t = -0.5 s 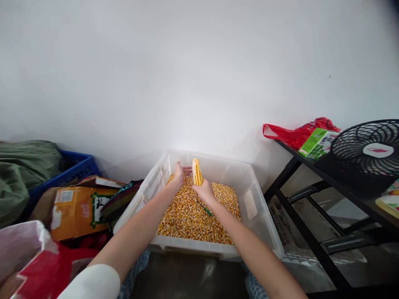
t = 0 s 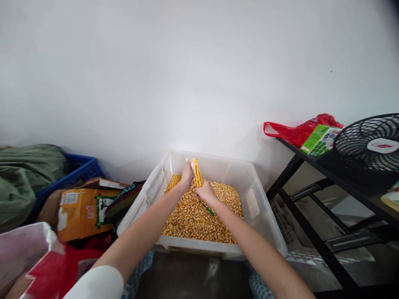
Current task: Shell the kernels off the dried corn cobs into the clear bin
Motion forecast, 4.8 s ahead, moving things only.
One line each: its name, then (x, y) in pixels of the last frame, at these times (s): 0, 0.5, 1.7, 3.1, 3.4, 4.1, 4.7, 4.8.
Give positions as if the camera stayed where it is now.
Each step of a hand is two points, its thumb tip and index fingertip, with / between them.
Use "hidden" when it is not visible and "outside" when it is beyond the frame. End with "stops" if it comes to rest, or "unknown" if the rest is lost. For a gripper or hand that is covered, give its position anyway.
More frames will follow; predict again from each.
partly shelled corn cob: (196, 175) hidden (213, 182) (216, 182) (222, 178) (207, 184) (211, 185) (212, 185)
right hand: (192, 189)/(194, 181) (202, 184)/(200, 183) (226, 167)/(223, 173) (237, 165)/(231, 172) (244, 168)/(238, 173) (211, 177)/(216, 182) (216, 173)/(217, 182) (215, 173)/(217, 182)

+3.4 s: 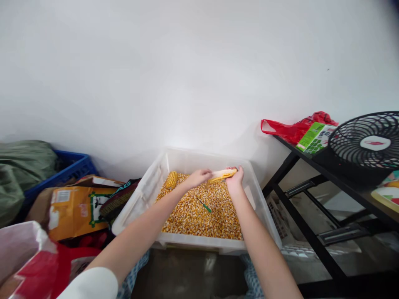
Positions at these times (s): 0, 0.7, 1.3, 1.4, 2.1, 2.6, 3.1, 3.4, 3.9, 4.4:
partly shelled corn cob: (219, 175) (205, 181) (209, 183) (210, 183) (209, 184) (210, 184) (210, 177) (212, 179) (210, 176) (211, 180)
right hand: (241, 165)/(235, 170) (209, 174)/(214, 179) (213, 171)/(215, 179) (213, 171)/(215, 179) (211, 174)/(214, 182) (213, 171)/(214, 180) (222, 166)/(217, 174) (226, 160)/(221, 168) (220, 159)/(215, 169) (222, 162)/(218, 170)

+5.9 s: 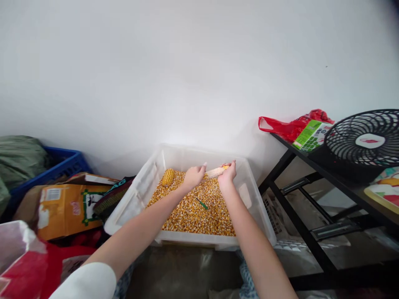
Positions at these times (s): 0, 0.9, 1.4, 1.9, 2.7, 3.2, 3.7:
partly shelled corn cob: (214, 173) (202, 175) (214, 172) (208, 174) (209, 167) stops
right hand: (236, 160)/(229, 166) (211, 155)/(206, 166) (234, 159)/(228, 165) (227, 156)/(221, 165) (216, 156)/(217, 156) (218, 157)/(217, 156) (216, 163)/(217, 153)

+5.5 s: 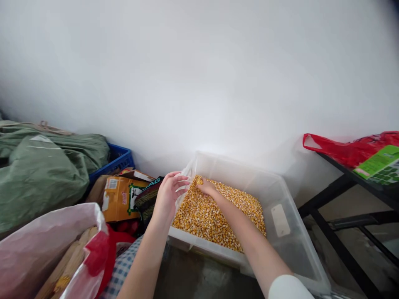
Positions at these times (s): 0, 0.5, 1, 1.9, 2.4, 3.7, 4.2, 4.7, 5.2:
full yellow corn cob: (199, 183) (232, 174) (225, 178) (228, 176) (224, 174) (228, 178) (231, 176) (226, 174) (233, 176)
small green-handled screwdriver: (236, 218) (236, 218) (231, 220) (251, 179) (260, 181) (250, 185) (248, 186) (248, 185) (244, 190)
right hand: (196, 186)/(200, 180) (236, 178)/(238, 171) (230, 217)/(231, 217) (244, 179)/(242, 177) (250, 176)/(242, 180) (238, 184)/(235, 184) (237, 184)/(234, 185) (238, 182)/(234, 182) (234, 187)/(231, 188)

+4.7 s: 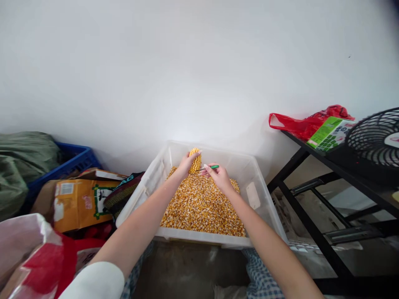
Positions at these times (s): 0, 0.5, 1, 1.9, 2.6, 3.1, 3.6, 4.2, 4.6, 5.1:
left hand: (200, 153)/(199, 154) (206, 159)/(203, 156) (198, 152)/(201, 155) (199, 153)/(200, 156) (202, 157)/(202, 158) (209, 162)/(205, 158) (203, 155)/(202, 155) (207, 157)/(204, 156) (204, 155)/(204, 156) (202, 154)/(202, 155)

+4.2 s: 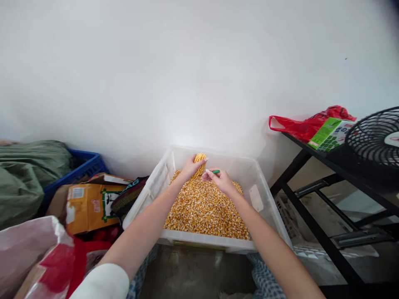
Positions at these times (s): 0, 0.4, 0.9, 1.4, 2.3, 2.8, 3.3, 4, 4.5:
left hand: (208, 160)/(206, 160) (206, 159)/(205, 159) (203, 157)/(204, 158) (201, 155)/(202, 158) (202, 156)/(202, 157) (201, 156)/(202, 157) (204, 156)/(204, 159) stops
right hand: (207, 173)/(203, 175) (214, 167)/(209, 170) (212, 168)/(207, 168) (214, 167)/(209, 167) (211, 170)/(205, 171) (212, 169)/(205, 170) (209, 171)/(204, 172) (213, 167)/(210, 167) (215, 165)/(212, 169)

